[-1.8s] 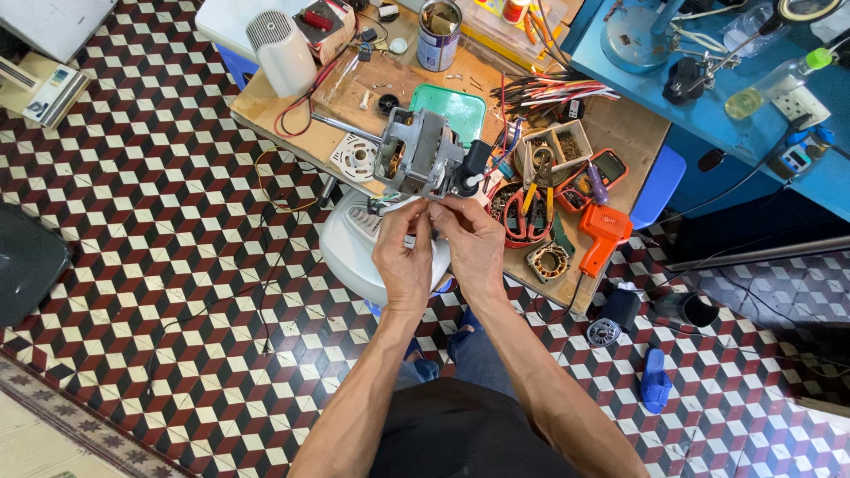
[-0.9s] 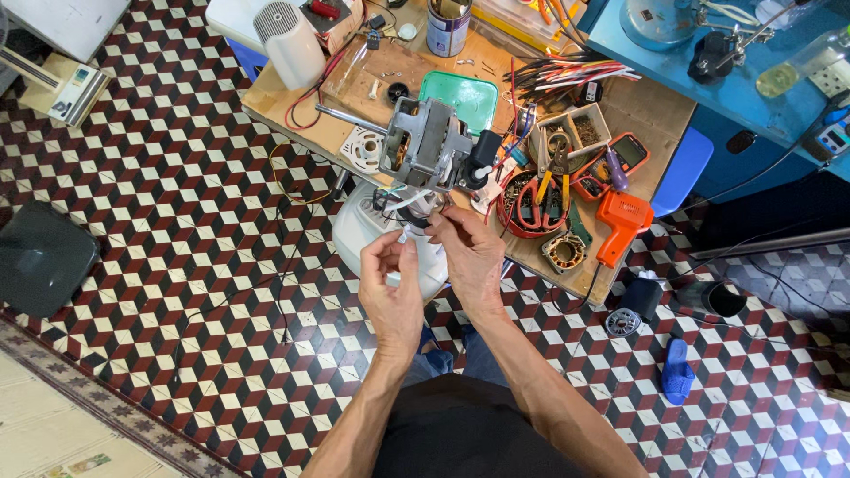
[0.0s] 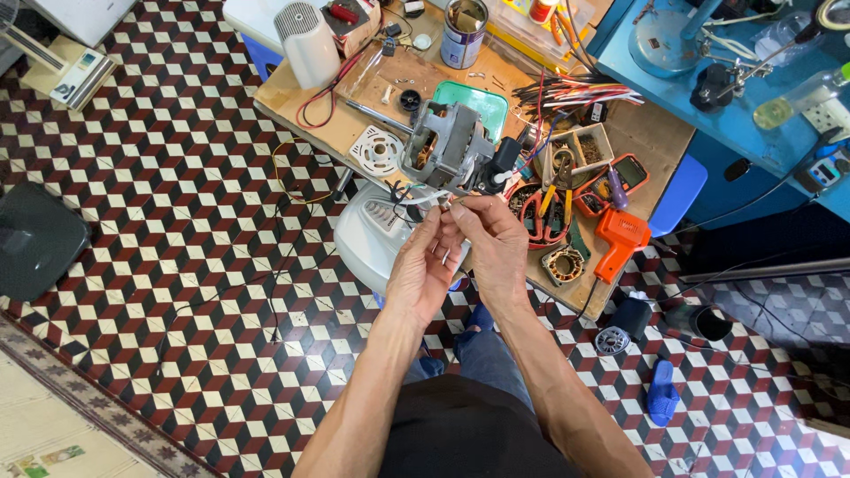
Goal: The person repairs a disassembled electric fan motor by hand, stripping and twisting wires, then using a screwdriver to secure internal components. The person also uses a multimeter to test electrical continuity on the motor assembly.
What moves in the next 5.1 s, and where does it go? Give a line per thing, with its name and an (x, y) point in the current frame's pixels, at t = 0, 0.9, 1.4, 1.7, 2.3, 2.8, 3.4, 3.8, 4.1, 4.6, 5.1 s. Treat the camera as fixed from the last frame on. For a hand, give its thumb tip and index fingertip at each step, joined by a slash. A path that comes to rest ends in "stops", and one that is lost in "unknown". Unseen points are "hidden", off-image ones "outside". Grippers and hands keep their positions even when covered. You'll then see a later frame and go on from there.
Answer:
left hand: (428, 217)/(440, 216) (429, 216)/(438, 216) (434, 209)/(443, 209) (433, 212)/(443, 210) (442, 203)/(453, 202) (437, 198)/(447, 209) (447, 193)/(460, 199) (438, 195)/(457, 197) (428, 204)/(444, 198) (424, 213)/(437, 214) (422, 227)/(437, 229)
right hand: (460, 210)/(456, 206) (462, 218)/(463, 206) (467, 218)/(467, 206) (473, 216)/(473, 204) (476, 218)/(473, 208) (492, 191)/(488, 175) (485, 198)/(483, 180) (482, 194)/(480, 175) (481, 198)/(477, 180) (470, 199)/(465, 180) (448, 213)/(443, 204)

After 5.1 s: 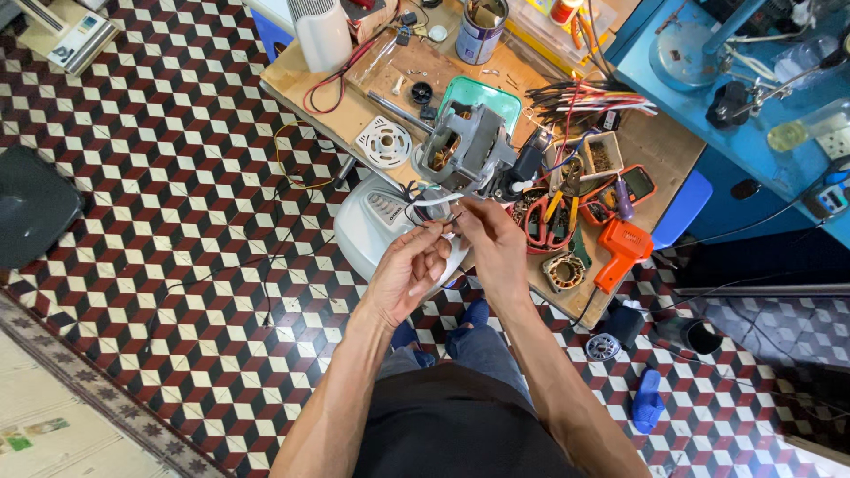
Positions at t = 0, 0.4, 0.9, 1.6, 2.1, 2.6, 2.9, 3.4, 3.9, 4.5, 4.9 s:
left hand: (433, 228)/(448, 231) (435, 227)/(448, 230) (435, 221)/(450, 218) (439, 215)/(452, 210) (437, 206)/(451, 202) (436, 208)/(451, 201) (441, 207)/(456, 202) stops
right hand: (461, 215)/(456, 205) (447, 199)/(447, 200) (450, 191)/(510, 156) (456, 185)/(507, 136) (457, 191)/(498, 144) (456, 193)/(502, 142) (459, 189)/(510, 141) (462, 191)/(510, 146) (460, 193)/(515, 145) (460, 195)/(520, 139) (464, 195)/(509, 143)

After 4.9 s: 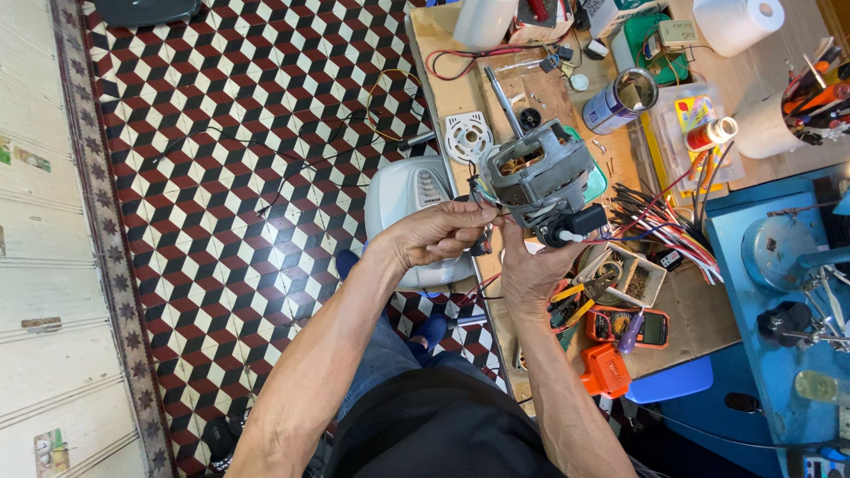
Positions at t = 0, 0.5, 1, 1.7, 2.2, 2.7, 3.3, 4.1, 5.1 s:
grey metal fan motor: (538, 171) (537, 173) (560, 179) (560, 179) (560, 179) (560, 179) (560, 179) (546, 192) (549, 193)
bundle of motor lead wires: (493, 208) (497, 212) (476, 218) (501, 224) (489, 226) (494, 232) (482, 218) (491, 226) (495, 224)
left hand: (486, 213)/(501, 222) (490, 215)/(506, 228) (471, 227)/(479, 240) (484, 242)/(505, 230) (488, 221)/(494, 226) (491, 228)/(495, 221) (545, 163)/(551, 141) (503, 216)/(603, 197) (507, 217)/(605, 199)
right hand: (509, 222)/(578, 207) (518, 235)/(566, 219) (482, 239)/(490, 234) (482, 251)/(502, 240) (471, 251)/(469, 240) (472, 244)/(477, 240) (479, 246)/(480, 237) (495, 239)/(493, 234) (494, 237)/(490, 228)

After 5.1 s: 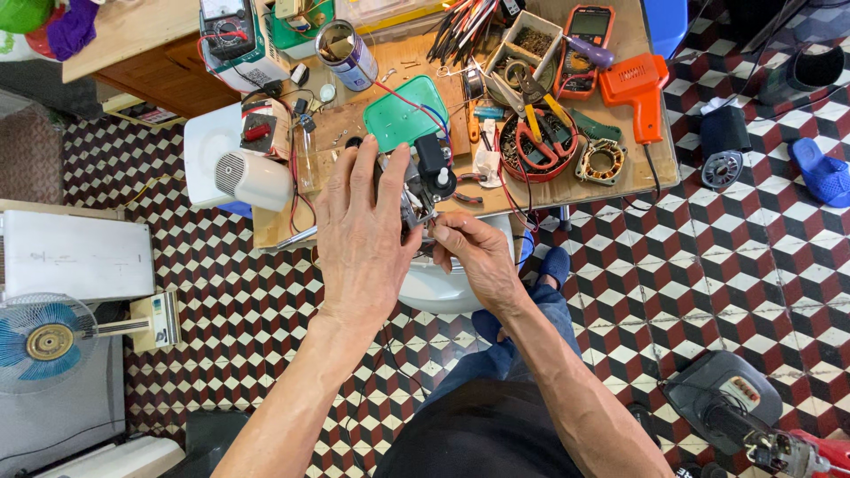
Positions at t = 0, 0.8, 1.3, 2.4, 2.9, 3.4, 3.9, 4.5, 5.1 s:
grey metal fan motor: (394, 190) (396, 193) (398, 193) (401, 193) (400, 194) (400, 195) (402, 185) stops
bundle of motor lead wires: (428, 228) (429, 232) (432, 230) (427, 227) (427, 225) (432, 223) (437, 215) (426, 211) (428, 216)
left hand: (417, 230)/(398, 146) (424, 232)/(400, 154) (433, 232)/(399, 155) (418, 236)/(412, 189) (418, 231)/(413, 195) (427, 225)/(417, 172) (426, 225)/(423, 186) (420, 227)/(420, 178) (427, 195)/(426, 169)
right hand: (441, 232)/(432, 233) (437, 231)/(428, 231) (437, 231)/(428, 221) (422, 231)/(441, 215) (429, 230)/(446, 220) (429, 230)/(444, 217) (440, 218)/(448, 202) (441, 206)/(451, 190) (447, 212)/(453, 195)

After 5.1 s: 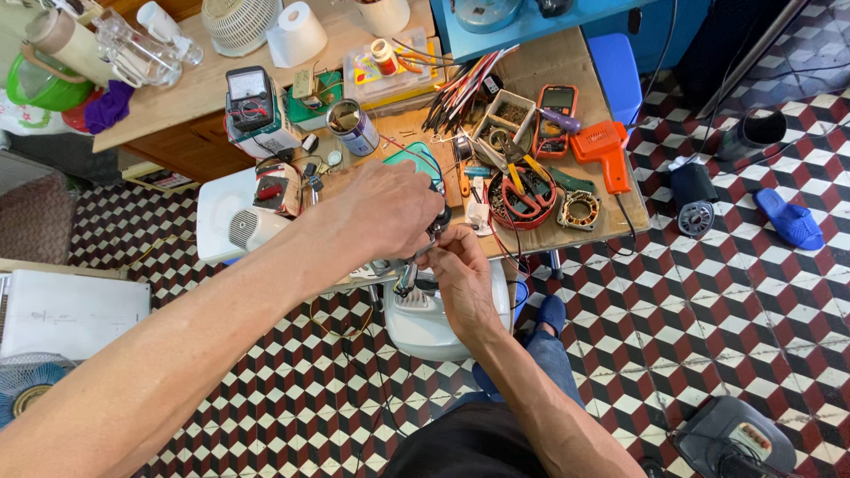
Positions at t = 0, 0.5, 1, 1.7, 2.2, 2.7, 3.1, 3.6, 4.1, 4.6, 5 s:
grey metal fan motor: (403, 225) (402, 229) (401, 235) (404, 240) (363, 231) stops
bundle of motor lead wires: (420, 256) (416, 252) (415, 257) (416, 263) (393, 267) (389, 287) (385, 285) (389, 283) (397, 279) (402, 273) (406, 276)
left hand: (419, 237)/(418, 215) (402, 248)/(406, 224) (414, 229)/(408, 224) (432, 231)/(416, 216) (355, 284)/(349, 277) (391, 301)/(390, 291) (380, 307)/(387, 296) (377, 309)/(388, 295) (377, 301)/(391, 291) (380, 301)/(395, 286) (387, 302)/(397, 295)
right hand: (437, 255)/(442, 240) (436, 252)/(440, 239) (439, 249)/(442, 236) (444, 243)/(445, 217) (411, 225)/(413, 221) (385, 226)/(392, 224) (366, 207)/(379, 205) (376, 190)/(392, 191) (373, 190)/(388, 188) (418, 267)/(409, 271) (419, 272)/(412, 266)

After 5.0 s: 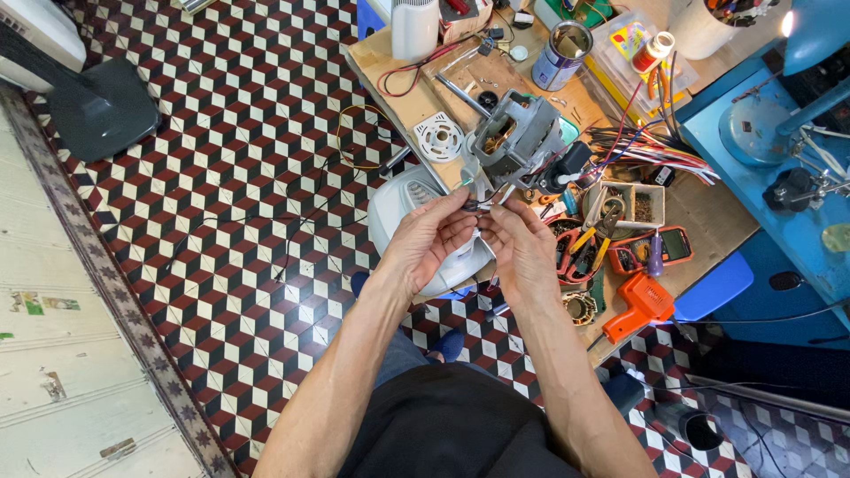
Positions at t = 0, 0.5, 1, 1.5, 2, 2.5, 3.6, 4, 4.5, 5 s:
bundle of motor lead wires: (489, 200) (489, 202) (493, 203) (492, 205) (490, 205) (486, 201) (477, 193) (477, 192) (475, 185) (463, 181)
left hand: (457, 194)/(465, 201) (461, 192)/(463, 200) (473, 232)/(474, 198) (471, 218)/(474, 203) (468, 220)/(469, 206) (482, 216)/(479, 190) (453, 193)/(465, 183) (468, 212)/(462, 195) (451, 189)/(453, 178) (443, 186)/(455, 170)
right hand: (499, 211)/(499, 201) (502, 216)/(502, 205) (503, 214)/(501, 205) (506, 213)/(502, 202) (505, 212)/(502, 202) (502, 205)/(500, 196) (498, 194)/(498, 187) (493, 193)/(496, 186) (491, 200)/(485, 186) (475, 187)/(475, 185)

